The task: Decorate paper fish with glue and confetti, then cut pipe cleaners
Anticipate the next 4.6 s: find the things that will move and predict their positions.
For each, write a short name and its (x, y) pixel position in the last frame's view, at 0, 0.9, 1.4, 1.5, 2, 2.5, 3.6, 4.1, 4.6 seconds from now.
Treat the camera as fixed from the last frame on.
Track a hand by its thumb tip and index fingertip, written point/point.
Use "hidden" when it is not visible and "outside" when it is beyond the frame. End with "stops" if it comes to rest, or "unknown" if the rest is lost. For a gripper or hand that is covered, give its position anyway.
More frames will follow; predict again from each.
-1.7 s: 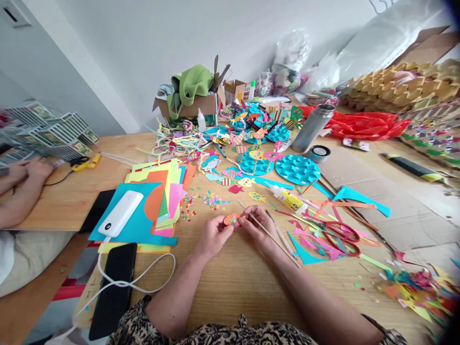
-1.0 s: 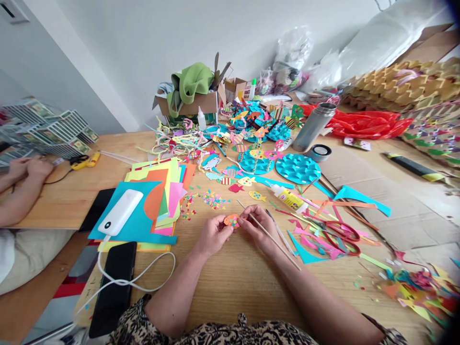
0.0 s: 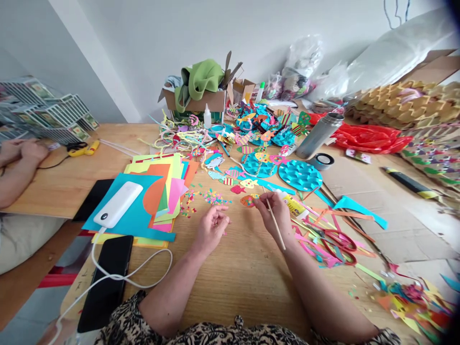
thin wooden stick: (275, 221) (260, 224) (262, 223) (262, 223) (257, 223) (252, 225) (386, 253) (300, 279) (290, 242)
left hand: (229, 218)/(229, 210) (204, 205)/(202, 198) (201, 203)/(199, 198) (201, 203)/(199, 198) (204, 205)/(201, 199) (206, 205)/(204, 200) (204, 205)/(202, 198) (200, 203)/(197, 197) (201, 203)/(199, 198)
right hand: (254, 199)/(260, 200) (251, 206)/(246, 206) (253, 206)/(247, 205) (253, 206)/(247, 205) (247, 207)/(240, 200) (243, 210)/(235, 205) (352, 210)/(343, 209) (279, 250)/(267, 242) (259, 209)/(258, 217)

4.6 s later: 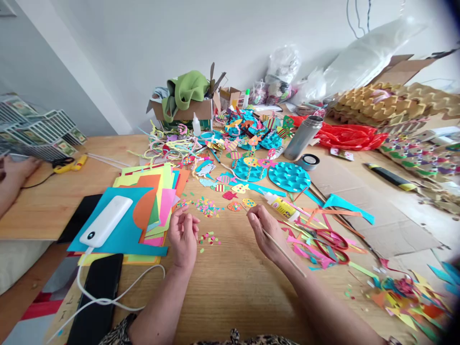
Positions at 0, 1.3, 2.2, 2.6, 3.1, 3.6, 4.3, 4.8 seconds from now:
thin wooden stick: (279, 248) (263, 229) (279, 242) (280, 231) (274, 229) stops
left hand: (191, 213)/(189, 208) (193, 215)/(192, 209) (194, 215)/(193, 209) (196, 216)/(193, 209) (190, 214)/(191, 209) (186, 215)/(192, 211) (236, 262)/(235, 231) (215, 247)/(213, 221)
right hand: (249, 215)/(249, 223) (249, 218)/(246, 216) (268, 234)/(262, 226) (284, 237)/(271, 226) (289, 226)/(284, 217) (278, 268)/(273, 263) (276, 261)/(272, 258) (275, 262)/(271, 259)

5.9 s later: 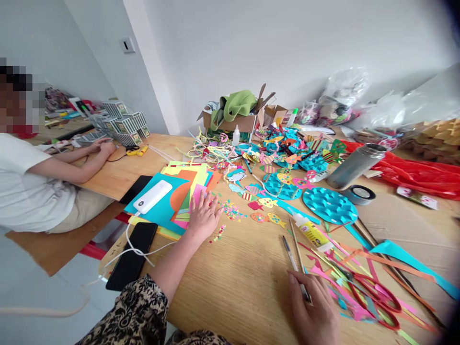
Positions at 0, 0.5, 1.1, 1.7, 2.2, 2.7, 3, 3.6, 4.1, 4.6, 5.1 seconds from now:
left hand: (221, 209)/(217, 197) (218, 209)/(213, 199) (218, 212)/(215, 201) (225, 204)/(222, 195) (220, 225)/(210, 213) (204, 215)/(201, 200) (193, 224)/(194, 202) (187, 214)/(196, 199) (191, 218)/(189, 216) (181, 212)/(186, 209) (180, 214)/(185, 208)
right hand: (290, 279)/(288, 277) (291, 280)/(289, 277) (290, 278)/(288, 276) (289, 278)/(288, 277) (289, 279)/(287, 277) (289, 279)/(288, 277) (287, 281)/(286, 278) (226, 232)/(220, 227) (201, 215)/(201, 205) (194, 208)/(209, 193) (183, 217)/(198, 199)

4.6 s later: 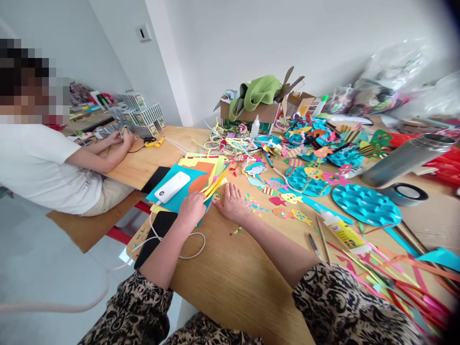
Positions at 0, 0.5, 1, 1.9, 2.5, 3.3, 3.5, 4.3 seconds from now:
left hand: (201, 203)/(205, 200) (200, 205)/(204, 200) (201, 205)/(205, 201) (214, 215)/(219, 198) (242, 236)/(249, 216) (245, 231)/(246, 208) (233, 227)/(232, 206) (230, 214)/(229, 197)
right hand: (213, 200)/(228, 185) (203, 209)/(217, 191) (201, 215)/(213, 196) (262, 278)/(251, 264) (274, 266)/(265, 252) (277, 262)/(270, 255) stops

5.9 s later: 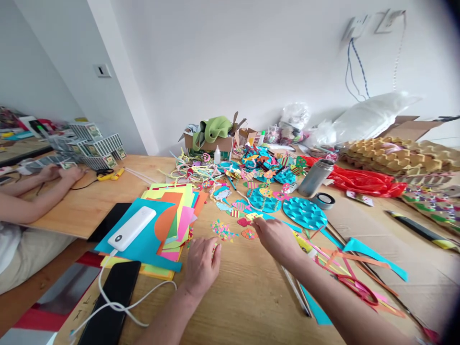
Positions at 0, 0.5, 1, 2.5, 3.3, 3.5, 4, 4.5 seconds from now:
white pipe cleaner: (242, 196) (242, 196) (243, 197) (221, 258) (228, 264) (229, 265) (226, 270) (225, 277)
left hand: (218, 244)/(219, 241) (215, 243)/(217, 236) (215, 244)/(218, 237) (219, 241)/(216, 250) (218, 241)/(214, 246) stops

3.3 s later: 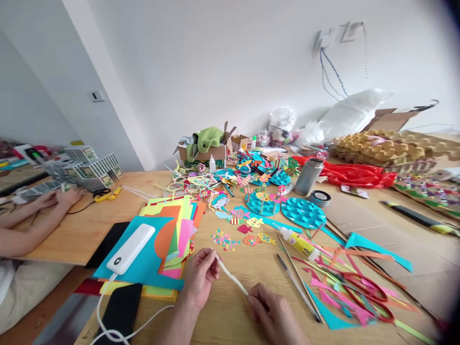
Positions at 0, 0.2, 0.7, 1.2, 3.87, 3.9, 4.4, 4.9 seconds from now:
white pipe cleaner: (231, 275) (233, 275) (230, 281) (230, 289) (225, 269) (225, 269) (236, 290) (237, 290)
blue round base with paper fish on sticks: (262, 203) (262, 203) (262, 203) (262, 203) hidden hidden (251, 191) (251, 191)
right hand: (248, 293)/(252, 312) (251, 296)/(254, 314) (243, 306)/(253, 326) (240, 320)/(250, 339) unknown

